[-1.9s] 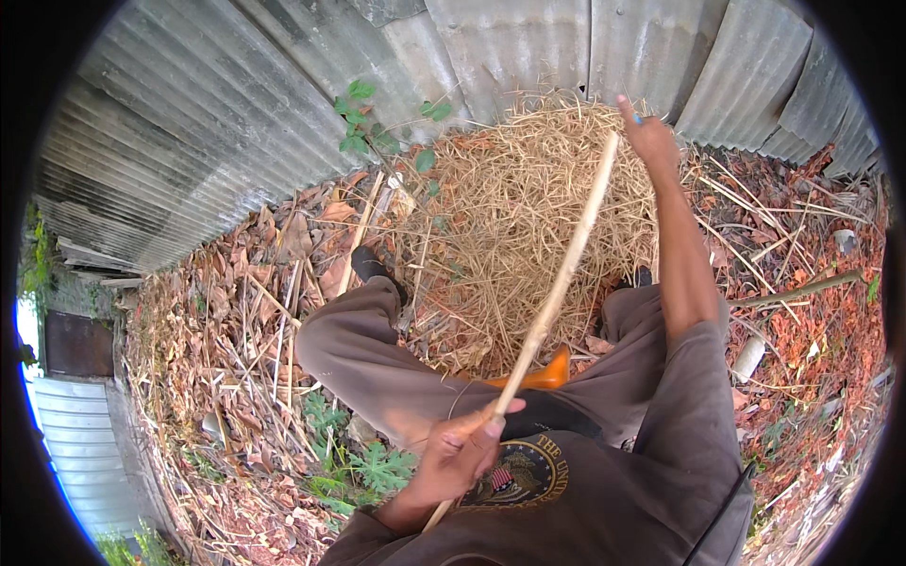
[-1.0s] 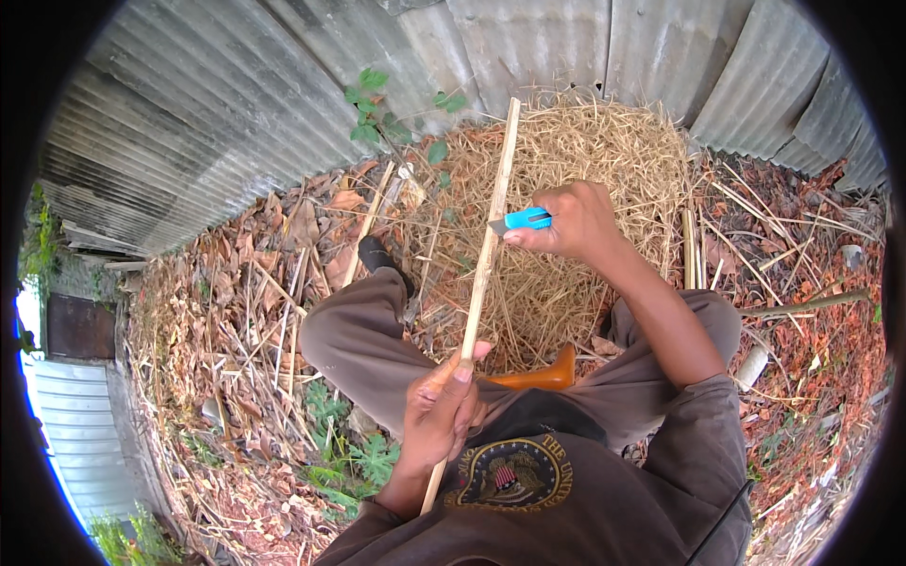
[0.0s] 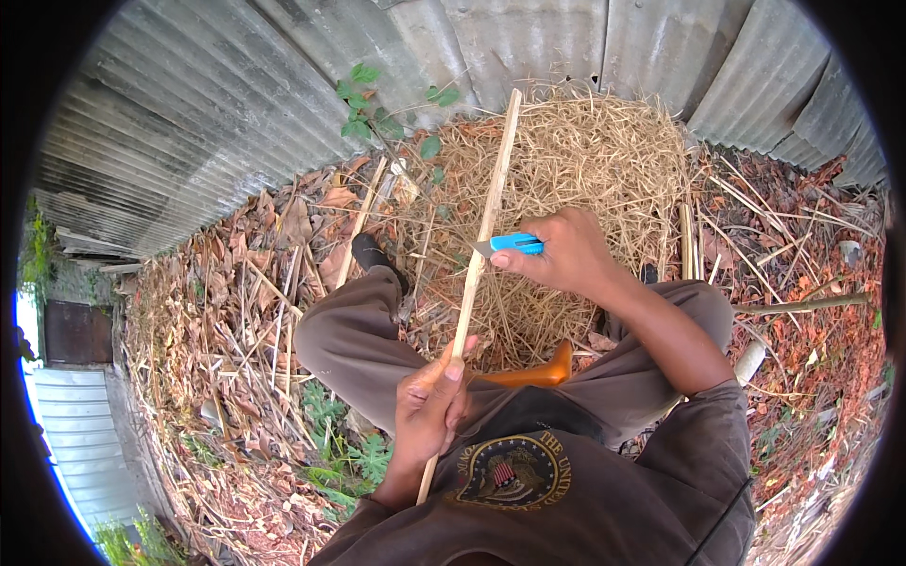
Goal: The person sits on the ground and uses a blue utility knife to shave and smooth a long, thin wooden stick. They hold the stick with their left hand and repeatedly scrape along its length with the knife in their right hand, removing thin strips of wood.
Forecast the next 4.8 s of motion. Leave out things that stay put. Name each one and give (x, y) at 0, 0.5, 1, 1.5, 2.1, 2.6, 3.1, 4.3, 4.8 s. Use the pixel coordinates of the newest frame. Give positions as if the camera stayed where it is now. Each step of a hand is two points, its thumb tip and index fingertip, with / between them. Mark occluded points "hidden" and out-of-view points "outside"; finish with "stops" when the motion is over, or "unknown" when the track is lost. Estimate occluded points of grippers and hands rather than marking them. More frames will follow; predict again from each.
long thin wooden stick: (471, 287) (476, 303) (556, 334) (383, 212) (498, 238) (557, 203) (509, 186) (554, 144) (550, 165)
blue utility knife: (514, 245) (524, 215) (620, 120) (578, 164) (595, 96) (680, 79) (632, 75) (540, 307) (560, 277)
left hand: (455, 365)/(471, 334) (465, 389)/(462, 358) (489, 418)/(493, 389) (381, 208)/(405, 190) (540, 153)/(559, 154) (463, 325)/(477, 328) (453, 354)/(463, 372) (528, 362)/(517, 353) (534, 367)/(522, 356)
right hand: (494, 268)/(535, 255) (501, 236)/(551, 233) (593, 114)/(625, 158) (551, 161)/(585, 189) (558, 88)/(567, 115) (657, 56)/(658, 76) (603, 70)/(596, 101) (517, 342)/(571, 294) (531, 312)/(587, 274)

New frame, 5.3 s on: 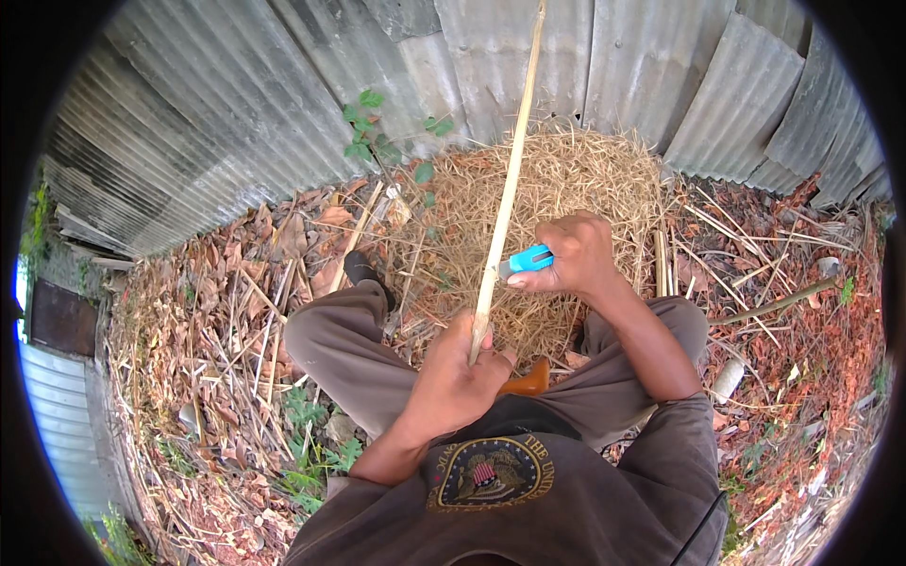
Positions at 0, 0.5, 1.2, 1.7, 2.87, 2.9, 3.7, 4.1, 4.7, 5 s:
long thin wooden stick: (512, 170) (548, 187) (542, 177) (487, 153) (511, 127) (518, 127) (584, 216) (574, 158) (578, 144) (557, 146)
blue utility knife: (528, 260) (580, 173) (564, 192) (494, 274) (523, 215) (529, 212) (655, 130) (594, 179) (564, 238) (558, 230)
left hand: (509, 354)/(488, 342) (513, 394)/(490, 383) (515, 392)/(490, 385) (490, 377)/(466, 366) (523, 333)/(493, 326) (524, 335)/(495, 327) (487, 446)/(464, 437) (529, 342)/(509, 346) (548, 267)/(549, 270) (545, 285)/(538, 275)
right hand: (505, 290)/(555, 256) (554, 178)/(591, 196) (540, 199)/(582, 213) (479, 302)/(530, 265) (504, 228)/(558, 215) (509, 221)/(562, 211) (634, 109)/(647, 156) (570, 183)/(599, 197) (541, 260)/(582, 246) (534, 255)/(577, 234)

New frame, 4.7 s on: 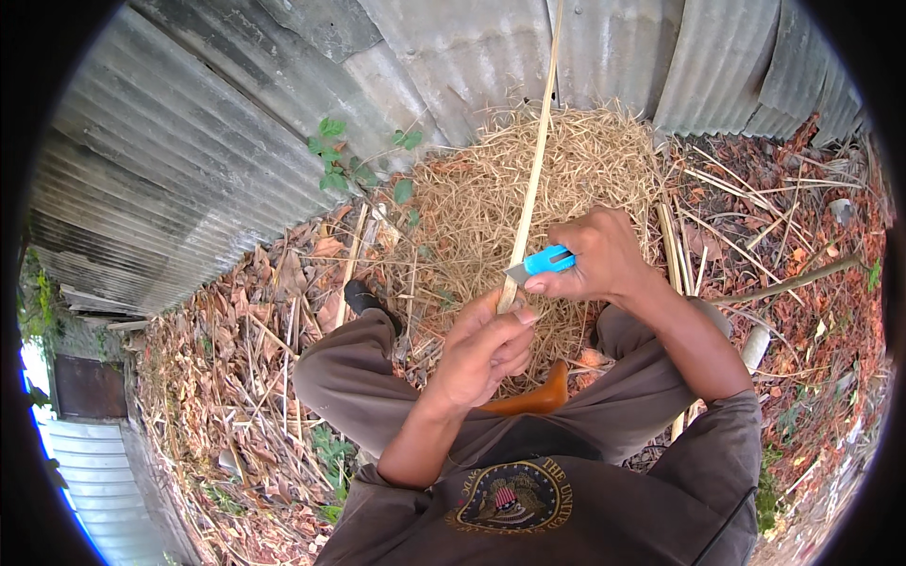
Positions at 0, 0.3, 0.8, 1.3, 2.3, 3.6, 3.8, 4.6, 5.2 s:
long thin wooden stick: (539, 153) (516, 159) (496, 152) (541, 171) (375, 128) (498, 104) (573, 111) (531, 171) (515, 188)
blue utility knife: (546, 260) (539, 250) (520, 245) (568, 184) (605, 153) (588, 124) (568, 146) (563, 199) (552, 186)
left hand: (526, 310)/(528, 313) (527, 327)/(518, 316) (510, 345)/(495, 332) (525, 406)/(502, 391) (389, 383)/(399, 401) (427, 283)/(434, 282) (501, 282)/(503, 265) (504, 259)/(532, 272) (496, 300)/(490, 300)
right hand: (522, 294)/(571, 262) (515, 287)/(563, 249) (495, 275)/(546, 246) (541, 200)/(579, 201) (602, 163)/(620, 195) (537, 136)/(562, 108) (524, 149)/(526, 173) (539, 220)/(571, 210) (523, 211)/(585, 210)

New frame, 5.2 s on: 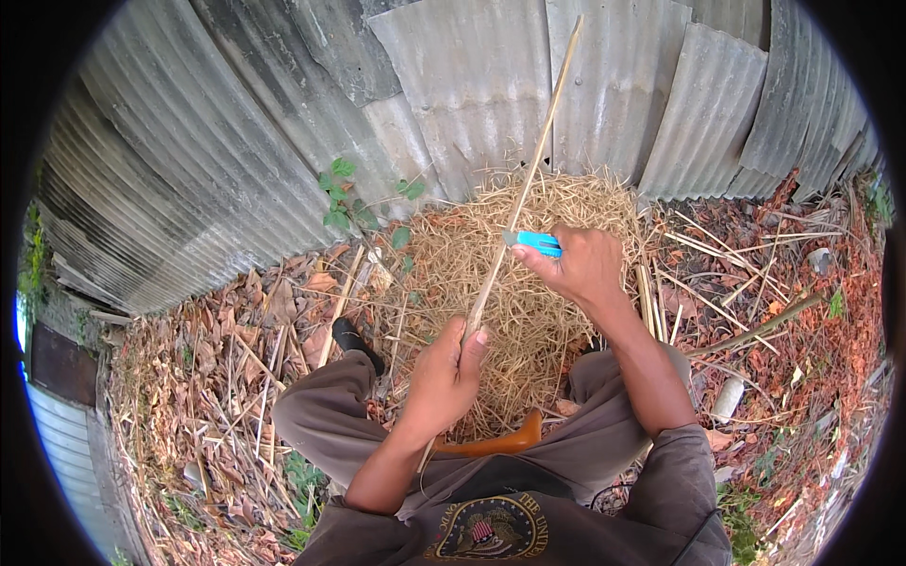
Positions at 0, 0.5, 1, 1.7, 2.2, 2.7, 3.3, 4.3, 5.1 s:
long thin wooden stick: (505, 243) (501, 283) (461, 327) (446, 359) (443, 291) (455, 285) (463, 302) (497, 361) (416, 327)
blue utility knife: (537, 243) (544, 231) (515, 244) (594, 171) (461, 348) (485, 313) (517, 238) (624, 190) (446, 339)
left hand: (481, 338)/(476, 338) (474, 393)/(465, 395) (437, 445)/(430, 448) (404, 490)/(407, 494) (429, 394)/(432, 375) (437, 395)/(423, 365) (443, 415)/(431, 383) (413, 515)/(414, 495) (415, 428)/(410, 398)
right hand: (510, 263)/(563, 265) (518, 240)/(564, 247) (494, 254)/(544, 257) (575, 171)/(613, 192) (445, 376)/(494, 340) (459, 341)/(514, 315) (489, 251)/(538, 258) (602, 174)/(623, 212) (426, 365)/(487, 339)

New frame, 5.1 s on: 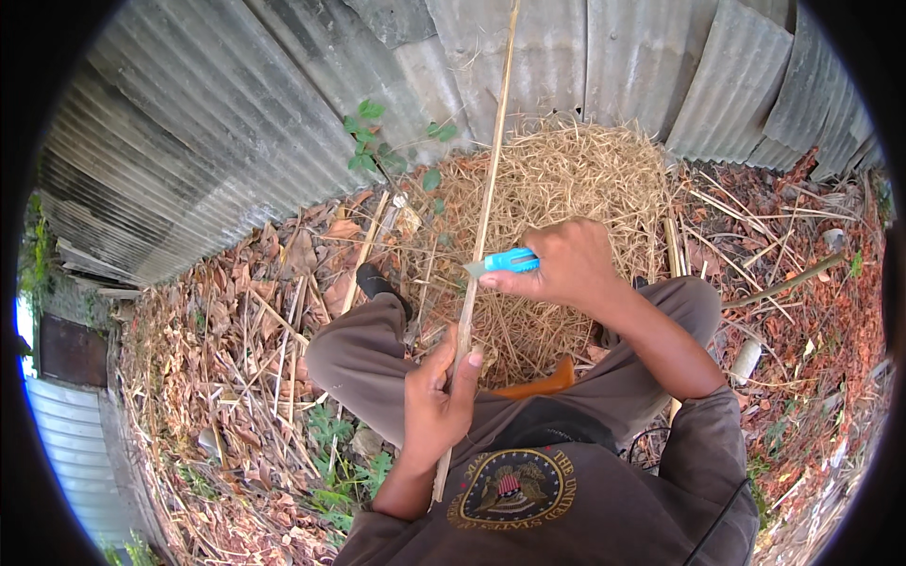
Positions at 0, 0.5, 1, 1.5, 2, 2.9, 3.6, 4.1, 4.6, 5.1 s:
long thin wooden stick: (480, 248) (501, 267) (511, 264) (536, 314) (524, 209) (527, 223) (525, 215) (526, 253) (509, 240) (525, 280)
blue utility knife: (508, 262) (536, 240) (534, 267) (645, 123) (551, 229) (554, 188) (541, 233) (566, 195) (528, 247) (586, 171)
left hand: (476, 357)/(470, 325) (481, 372)/(485, 346) (485, 384)/(491, 359) (468, 440)/(481, 425) (514, 262)/(529, 259) (526, 290)/(530, 276) (521, 295)/(521, 274) (511, 345)/(512, 314) (505, 333)/(500, 304) (483, 413)/(487, 387)
right hand: (489, 288)/(549, 264) (514, 262)/(574, 250) (517, 280)/(571, 263) (627, 116)/(661, 150) (529, 243)/(567, 235) (534, 195)/(572, 206) (521, 261)/(559, 237) (546, 208)/(585, 214) (514, 268)/(554, 246) (567, 174)/(602, 190)

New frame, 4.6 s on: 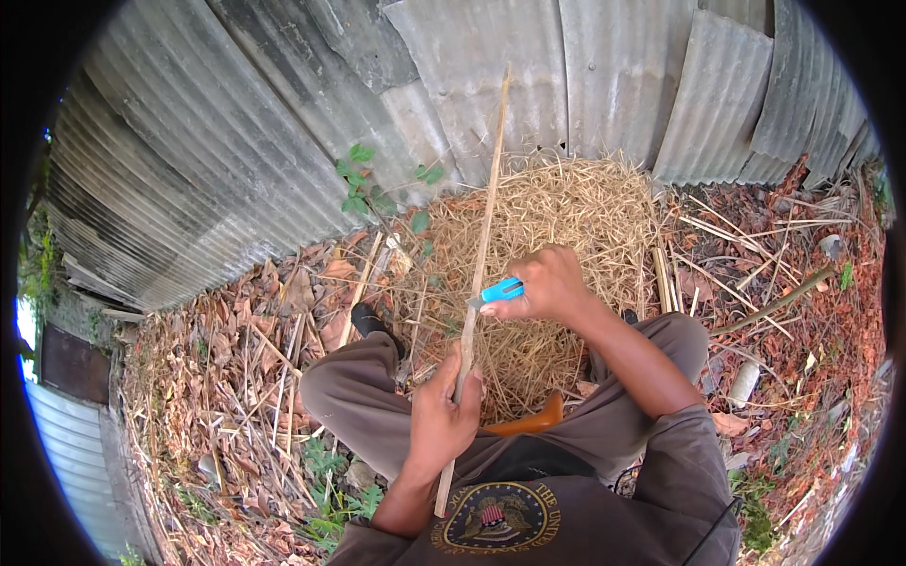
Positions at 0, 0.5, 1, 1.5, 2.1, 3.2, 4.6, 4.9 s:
long thin wooden stick: (477, 287) (496, 324) (487, 329) (481, 352) (486, 329) (452, 166) (488, 223) (497, 234)
blue utility knife: (500, 291) (557, 212) (567, 168) (574, 173) (583, 182) (545, 193) (516, 218) (541, 179)
left hand: (475, 376)/(470, 349) (456, 451)/(460, 427) (419, 498)/(430, 478) (387, 511)/(397, 496) (424, 478)/(431, 463) (434, 225)/(464, 218) (481, 285)/(482, 263) (484, 309)/(477, 281)
right hand: (484, 314)/(527, 289) (536, 217)/(576, 229) (548, 179)/(592, 178) (675, 165)/(683, 191) (566, 183)/(600, 203) (519, 200)/(557, 206) (497, 237)/(544, 221) (517, 194)/(563, 202)

